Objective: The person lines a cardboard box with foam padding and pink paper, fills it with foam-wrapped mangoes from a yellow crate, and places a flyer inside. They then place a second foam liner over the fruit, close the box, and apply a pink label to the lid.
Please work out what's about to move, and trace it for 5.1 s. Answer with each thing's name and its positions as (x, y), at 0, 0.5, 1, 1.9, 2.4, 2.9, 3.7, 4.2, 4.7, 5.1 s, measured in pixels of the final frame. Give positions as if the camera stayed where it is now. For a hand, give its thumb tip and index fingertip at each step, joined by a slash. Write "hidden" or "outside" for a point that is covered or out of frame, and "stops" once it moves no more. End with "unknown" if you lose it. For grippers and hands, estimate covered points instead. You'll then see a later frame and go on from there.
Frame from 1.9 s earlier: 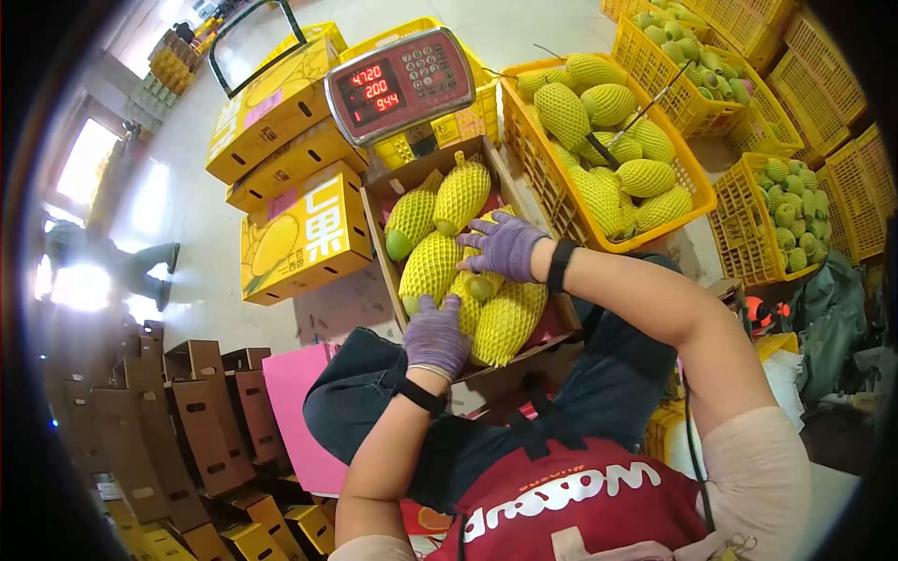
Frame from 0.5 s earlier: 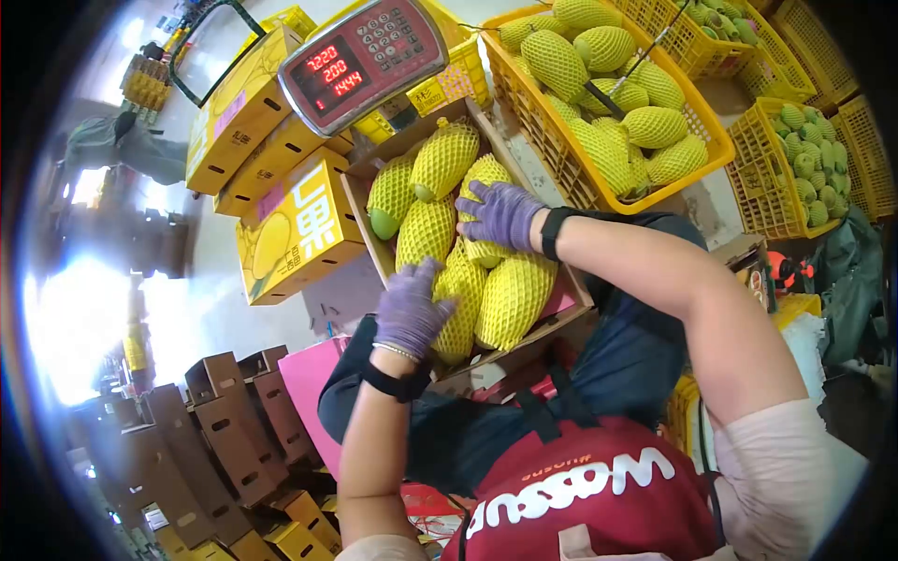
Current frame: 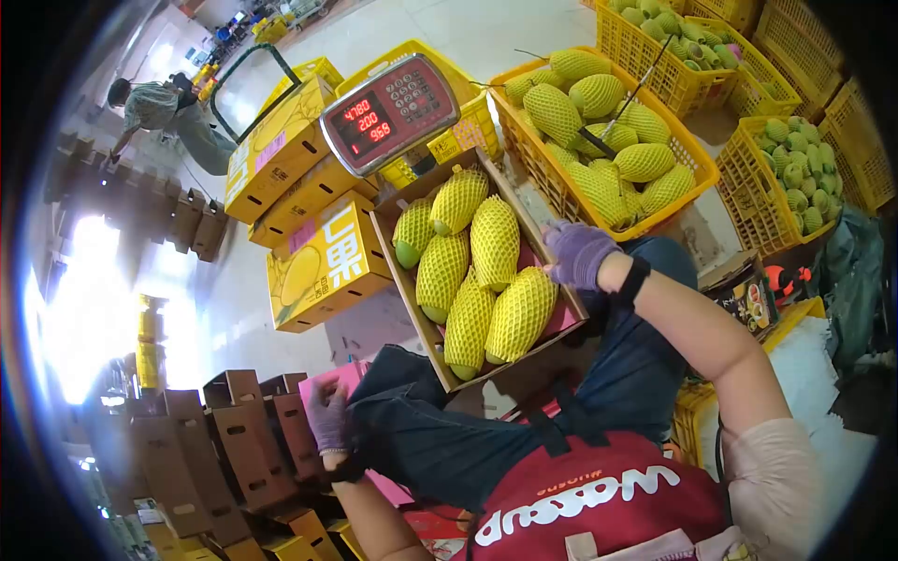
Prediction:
pink paper sheet: (334, 407) (334, 407) (334, 407) (334, 407) (334, 407) (328, 409) (309, 315) (489, 264) (507, 261) (518, 267)
left hand: (349, 386)/(341, 378) (348, 426)/(349, 434) (360, 389)/(364, 398) (355, 390)/(357, 390) (321, 412)/(322, 414) (364, 392)/(365, 389) (330, 406)/(333, 388) (449, 340)/(437, 318) (527, 337)/(514, 286) (502, 330)/(490, 283)
right hand: (550, 268)/(549, 241) (544, 267)/(540, 240) (624, 169)/(609, 165) (695, 145)/(692, 151) (682, 152)/(680, 144) (694, 252)/(688, 248) (576, 233)/(570, 227) (541, 253)/(550, 231) (755, 269)/(756, 262) (722, 328)/(739, 309)

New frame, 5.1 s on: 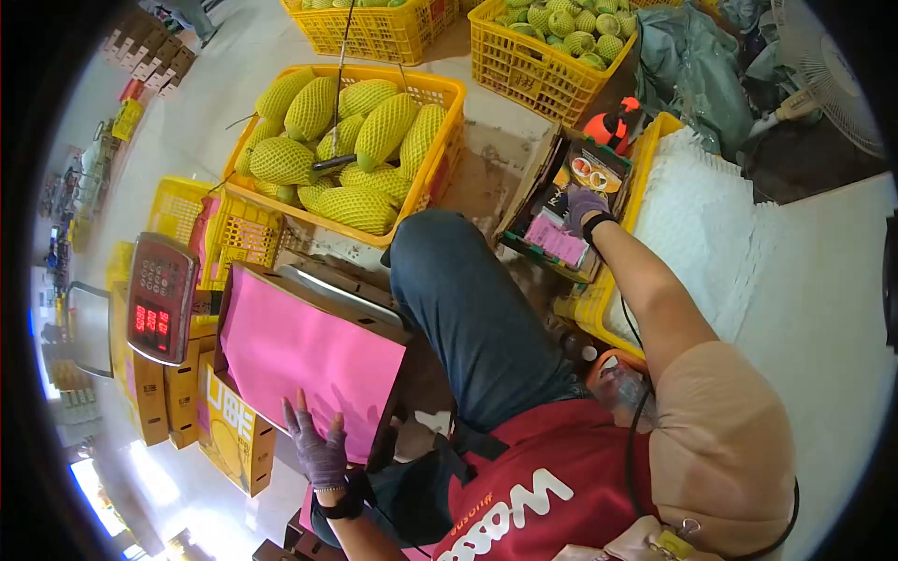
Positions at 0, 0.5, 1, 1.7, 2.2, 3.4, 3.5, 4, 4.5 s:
pink paper sheet: (309, 358) (304, 357) (293, 378) stops
black sale flyer: (586, 189) (582, 189) (392, 322) (318, 340) (294, 387) (289, 388) (285, 389) (272, 402) (270, 390)
white foam net liner: (690, 238) (690, 238) (690, 238) (690, 238) (681, 249) (695, 90) (563, 23) (269, 393) (279, 373)
left hand: (339, 416)/(298, 390) (318, 411)/(276, 386) (378, 352)/(376, 325) (302, 381)/(303, 377) (303, 411)/(256, 403) (344, 410)/(330, 391) (343, 411)/(330, 392) (262, 434)/(272, 399) (268, 428)/(260, 415)
right hand: (567, 226)/(573, 194) (586, 192)/(590, 187) (454, 369)/(442, 363) (577, 263)/(589, 251) (717, 261)/(728, 253) (743, 89)/(752, 85) (606, 37)/(625, 26) (294, 370)/(291, 367) (317, 389)/(274, 349)

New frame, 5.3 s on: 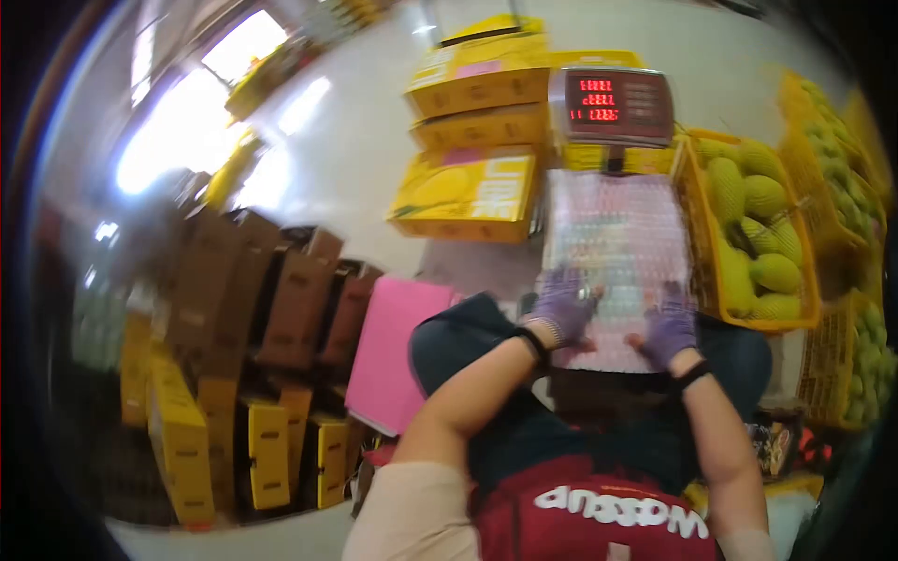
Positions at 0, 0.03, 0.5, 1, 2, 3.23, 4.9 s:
white foam net liner: (615, 266) (609, 268) (591, 277) (603, 271) (643, 277) hidden hidden
yellow mango box lid: (180, 435) (180, 435) (180, 435) (180, 435) (68, 364) (625, 248) (614, 269)
left hand: (592, 345)/(598, 285) (592, 346)/(598, 285) (586, 349)/(593, 292) (237, 291)/(239, 291) (76, 409)/(71, 398) (551, 321)/(576, 323) (558, 225)/(552, 220)
right hand: (630, 338)/(652, 289) (630, 340)/(652, 290) (599, 366)/(612, 306) (602, 368)/(615, 313) (607, 367)/(620, 315) (691, 324)/(707, 303) (659, 192)/(675, 195)

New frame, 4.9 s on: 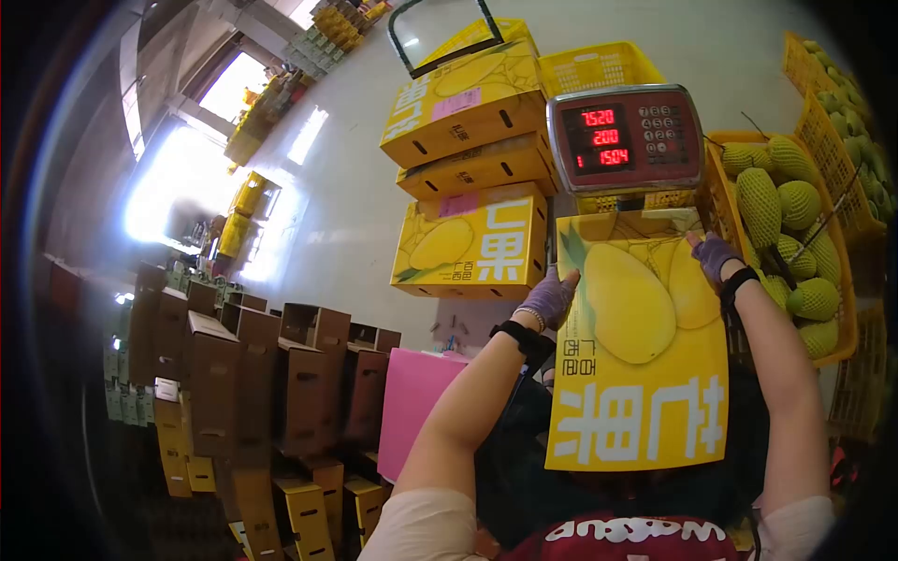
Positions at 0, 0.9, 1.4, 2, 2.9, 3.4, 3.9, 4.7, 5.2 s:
yellow mango box lid: (638, 337) (642, 350) (648, 361) (642, 357) (634, 348) stops
pink label: (770, 490) (770, 490) (770, 490) (769, 480) (709, 519) (689, 534) (688, 542) (670, 551) (719, 412)
left hand: (573, 287)/(567, 277) (586, 425)/(572, 382) (595, 427)/(582, 384) (594, 414)/(581, 365) (705, 503)/(696, 498) (675, 516)/(673, 510) (670, 520)/(670, 517) (682, 514)/(684, 469) (689, 411)/(684, 415)
right hand: (688, 241)/(706, 236) (686, 438)/(723, 384) (793, 469)/(792, 467) (776, 471)/(778, 466) (692, 526)/(718, 499) (687, 517)/(689, 505) (684, 529)/(686, 515) (686, 510)/(697, 504) (731, 371)/(742, 368)

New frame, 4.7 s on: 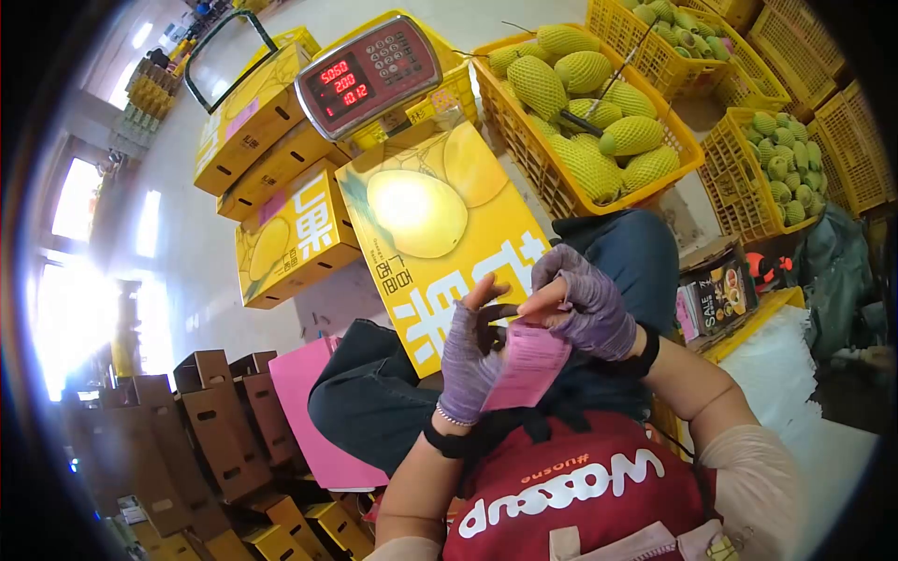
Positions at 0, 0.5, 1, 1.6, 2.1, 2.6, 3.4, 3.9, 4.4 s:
cardboard box of mangoes: (446, 252) (446, 252) (446, 252) (446, 252) (446, 252) (446, 252) (460, 239) (458, 245) (453, 278)
yellow mango box lid: (443, 241) (443, 241) (443, 241) (443, 241) (443, 241) (443, 241) (458, 237) (458, 242) (451, 274)
pink label: (528, 365) (508, 223) (489, 173) (491, 177) (476, 178) (465, 190) stops
white label backing paper: hidden hidden (518, 217) (536, 233) (338, 350) hidden hidden hidden hidden
left hand: (534, 332)/(495, 283) (495, 248)/(495, 256) (523, 243)/(515, 229) (534, 258)/(528, 240) (353, 388)/(344, 373) (433, 545)/(429, 548) (392, 305)/(403, 292) (347, 172)/(339, 161) (323, 253)/(322, 250)
right hand: (532, 324)/(529, 305) (514, 193)/(526, 186) (478, 164)/(480, 152) (480, 164)/(474, 142) (490, 241)/(469, 201) (491, 216)/(473, 183) (534, 228)/(530, 251) (566, 295)/(557, 300) (580, 243)/(565, 249)

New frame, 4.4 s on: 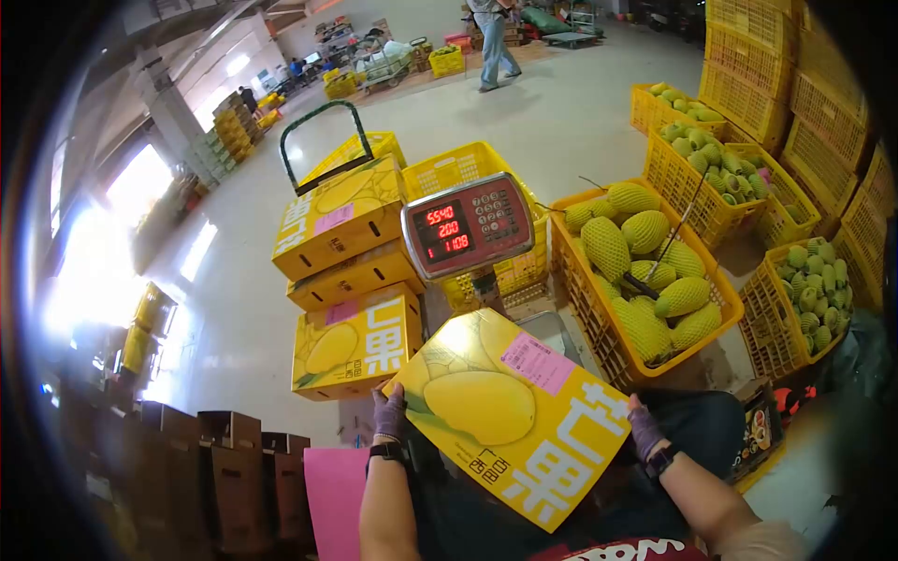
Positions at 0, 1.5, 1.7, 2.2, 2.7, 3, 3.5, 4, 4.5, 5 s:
cardboard box of mangoes: (505, 418) (331, 328) (325, 342) (469, 375) stops
yellow mango box lid: (505, 415) (330, 320) (321, 330) (434, 355) stops
empty brown cardboard box: (166, 482) (166, 482) (166, 482) (157, 477) (226, 391) (340, 382) (367, 418) (410, 442) (436, 464) (432, 425)
left hand: (399, 378)/(395, 373) (333, 358)/(331, 365) (337, 390)/(323, 384) (132, 489)/(114, 473) (200, 488)/(188, 456) (361, 523)/(309, 493) outside/(316, 533) outside/(350, 538) outside/(372, 520) outside/(386, 511)
right hand: (629, 401)/(614, 405) (383, 352)/(373, 319) (389, 359)/(377, 328) (663, 313)/(658, 306) (793, 393)/(790, 386) (802, 424)/(804, 417) (558, 424)/(559, 419) (561, 401)/(566, 391) (562, 367)/(558, 358) (569, 393)/(563, 382)

